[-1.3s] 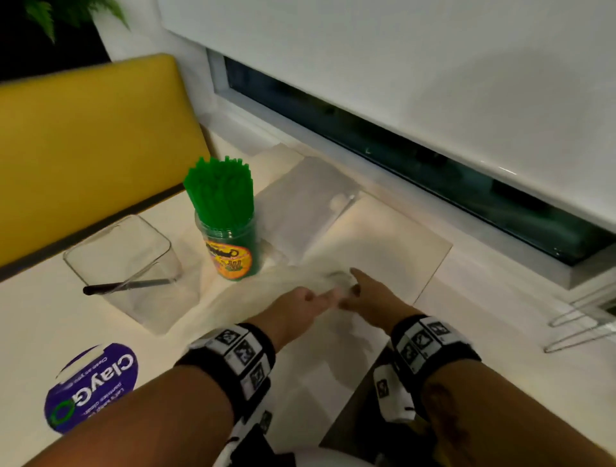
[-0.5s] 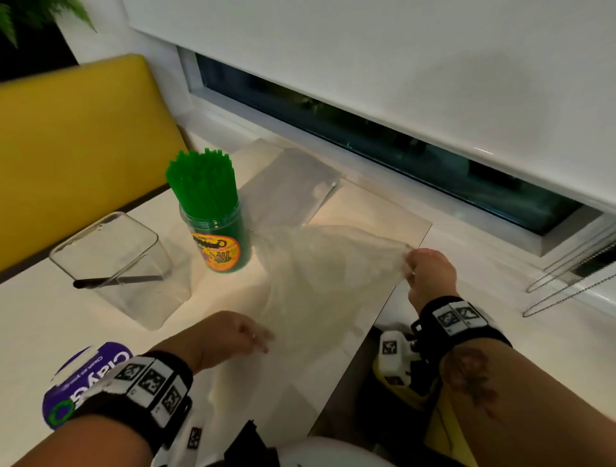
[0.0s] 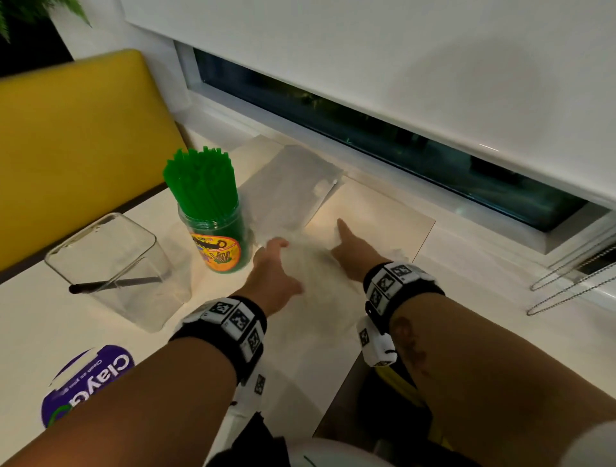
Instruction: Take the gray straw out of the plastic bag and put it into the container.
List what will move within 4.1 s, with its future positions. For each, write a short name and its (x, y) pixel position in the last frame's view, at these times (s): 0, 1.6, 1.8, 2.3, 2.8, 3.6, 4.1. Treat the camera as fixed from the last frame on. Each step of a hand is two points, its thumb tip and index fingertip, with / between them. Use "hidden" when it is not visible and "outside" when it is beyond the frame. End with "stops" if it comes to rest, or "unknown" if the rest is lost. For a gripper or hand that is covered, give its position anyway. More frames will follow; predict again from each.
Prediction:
clear plastic bag: (316, 287) (321, 269) (314, 268) (320, 268) (330, 271) (375, 219) (375, 219)
left hand: (303, 288)/(289, 244) (243, 299)/(254, 293) (244, 301)/(248, 302) (300, 223)/(299, 207) (340, 302)/(334, 276) (275, 257)/(258, 237) (263, 256)/(249, 235)
right hand: (320, 249)/(338, 220) (410, 194)/(403, 200) (351, 159)/(349, 168) (304, 309)/(304, 290) (352, 260)/(354, 248) (334, 200)/(333, 193) (281, 202)/(284, 207)

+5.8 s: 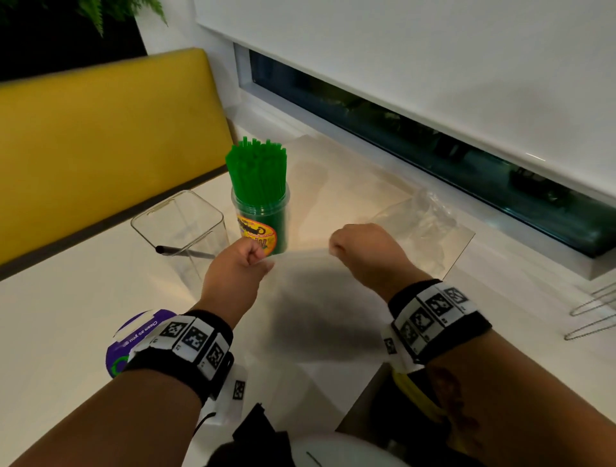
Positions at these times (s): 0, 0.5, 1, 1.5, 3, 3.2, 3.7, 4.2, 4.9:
translucent white plastic bag: (313, 308) (323, 323) (327, 322) (333, 289) (313, 296) (319, 295) (325, 305) (312, 291) (312, 290)
left hand: (269, 262)/(259, 265) (309, 275)/(299, 285) (302, 270)/(300, 275) (334, 208)/(334, 224) (254, 311)/(255, 237) (285, 284)/(292, 238) (281, 271)/(303, 260) (260, 313)/(282, 262) (257, 329)/(268, 282)
right hand: (336, 246)/(338, 257) (325, 288)/(319, 279) (333, 284)/(327, 281) (334, 258)/(337, 207) (335, 267)/(328, 266) (339, 247)/(333, 251) (310, 266)/(314, 262) (344, 327)/(339, 259) (284, 302)/(278, 297)

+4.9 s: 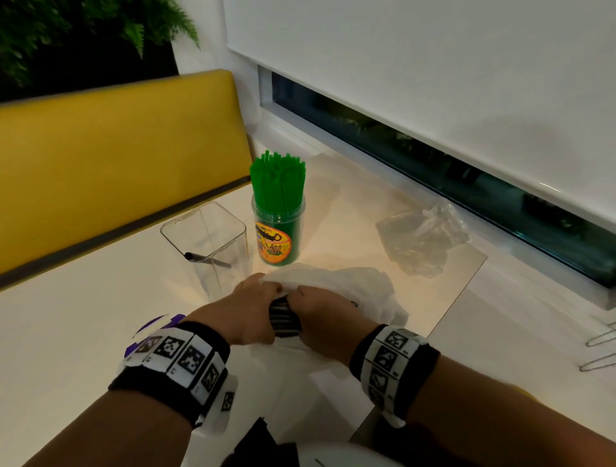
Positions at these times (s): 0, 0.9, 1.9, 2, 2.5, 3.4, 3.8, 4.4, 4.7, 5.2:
translucent white plastic bag: (327, 303) (303, 337) (303, 337) (303, 337) (330, 318) (300, 336) (297, 324) (290, 337) (299, 329) (300, 326)
bunch of wrapped gray straws: (286, 316) (274, 110) (207, 241) (207, 241) (207, 241) (207, 241) (207, 241) (207, 241) hidden hidden
bunch of wrapped gray straws: hidden hidden hidden hidden hidden (290, 288) (299, 243) (216, 188) (210, 231) (210, 231)
left hand: (272, 339)/(284, 293) (187, 215)/(145, 194) (206, 198)/(205, 182) (211, 207)/(202, 188) (291, 324)/(300, 320) (272, 294)/(277, 297) (285, 312)/(272, 298) (284, 309)/(271, 306) (283, 310)/(275, 303) (285, 316)/(276, 299)
right hand: (299, 314)/(294, 308) (233, 84)/(243, 76) (270, 244)/(258, 231) (275, 268)/(265, 264) (296, 333)/(285, 312) (289, 311)/(286, 291) (268, 236)/(274, 214) (194, 176)/(212, 156) (169, 177)/(200, 86) (246, 235)/(248, 242)

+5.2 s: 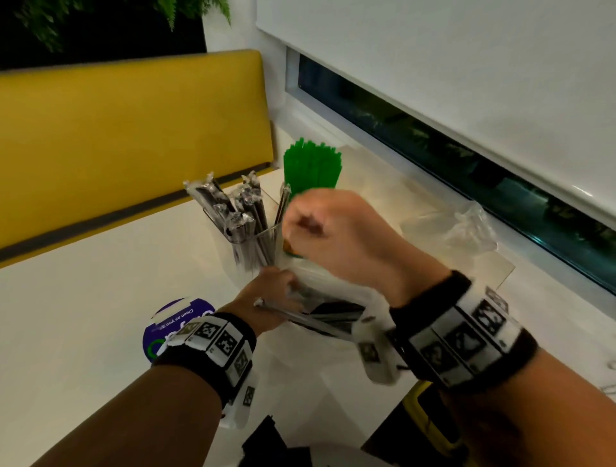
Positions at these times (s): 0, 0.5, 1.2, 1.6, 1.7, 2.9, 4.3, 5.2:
translucent white plastic bag: (322, 323) (342, 307) (340, 308) (324, 320) (323, 319) (312, 325) (359, 301) (350, 306)
bunch of wrapped gray straws: hidden hidden (316, 313) (334, 279) (354, 262) (242, 183) hidden hidden
left hand: (307, 311)/(297, 293) (287, 330)/(309, 288) (289, 331)/(302, 283) (275, 326)/(294, 276) (278, 327)/(297, 280) (276, 234)/(228, 192) (299, 304)/(303, 302) (289, 289)/(286, 290)
right hand: (286, 227)/(287, 234) (326, 338)/(314, 304) (319, 340)/(316, 324) (326, 316)/(325, 297) (330, 284)/(329, 271) (209, 200)/(228, 169) (315, 324)/(317, 291) (320, 309)/(326, 294)

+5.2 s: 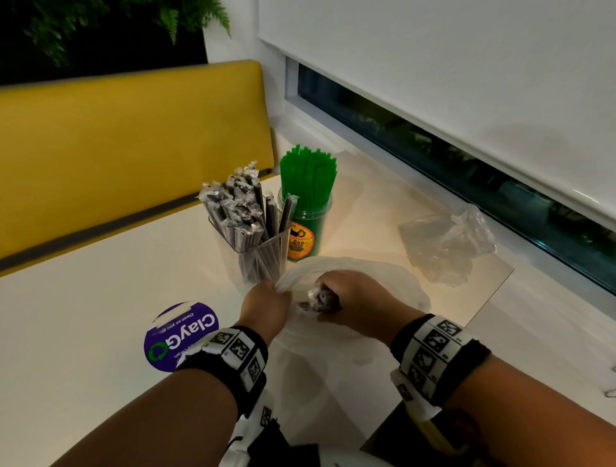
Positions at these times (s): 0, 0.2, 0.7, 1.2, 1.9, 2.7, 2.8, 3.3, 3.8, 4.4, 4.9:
translucent white plastic bag: (346, 308) (336, 318) (328, 328) (328, 328) (328, 328) (328, 328) (328, 328) (350, 307) (349, 310) (342, 318) (329, 330)
bunch of wrapped gray straws: (323, 299) (325, 277) (354, 81) (255, 150) (277, 128) (253, 217) hidden hidden hidden hidden hidden
bunch of wrapped gray straws: hidden hidden (326, 316) (326, 316) (326, 316) (326, 316) (326, 316) (308, 315) (311, 324) (318, 311) (339, 285)
left hand: (287, 293)/(285, 294) (293, 297)/(280, 302) (266, 237)/(178, 198) (281, 235)/(195, 190) (279, 234)/(201, 189) (279, 236)/(202, 193) (278, 240)/(200, 200) (303, 319)/(296, 304) (305, 319)/(307, 306) (304, 321)/(296, 297) (273, 323)/(277, 309)
right hand: (317, 312)/(323, 296) (309, 293)/(314, 287) (342, 24)/(345, 32) (219, 119)/(224, 121) (244, 89)/(255, 76) (243, 199)/(241, 168) (242, 201)/(240, 162) (321, 330)/(308, 316) (322, 339)/(318, 325) (332, 329)/(322, 312) (314, 308)/(309, 288)

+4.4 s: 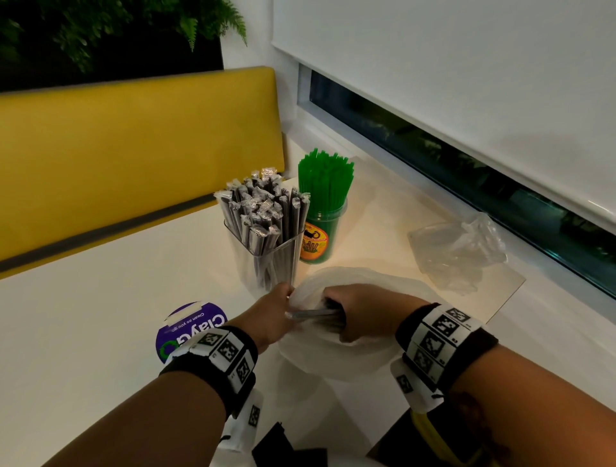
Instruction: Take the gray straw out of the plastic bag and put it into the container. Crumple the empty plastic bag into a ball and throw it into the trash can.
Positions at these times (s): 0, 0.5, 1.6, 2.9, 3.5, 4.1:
translucent white plastic bag: (351, 323) (337, 334) (335, 326) (335, 326) (335, 326) (346, 313)
bunch of wrapped gray straws: (327, 315) (350, 289) (337, 90) (271, 223) hidden hidden
left hand: (313, 324)/(306, 301) (282, 325)/(285, 312) (287, 241)/(189, 190) (294, 249)/(250, 199) (281, 227)/(251, 204) (427, 319)/(382, 333)
right hand: (341, 333)/(331, 315) (324, 311)/(320, 292) (293, 111)/(305, 94) (249, 202)/(248, 165) (266, 188)/(265, 154) (400, 325)/(404, 302)

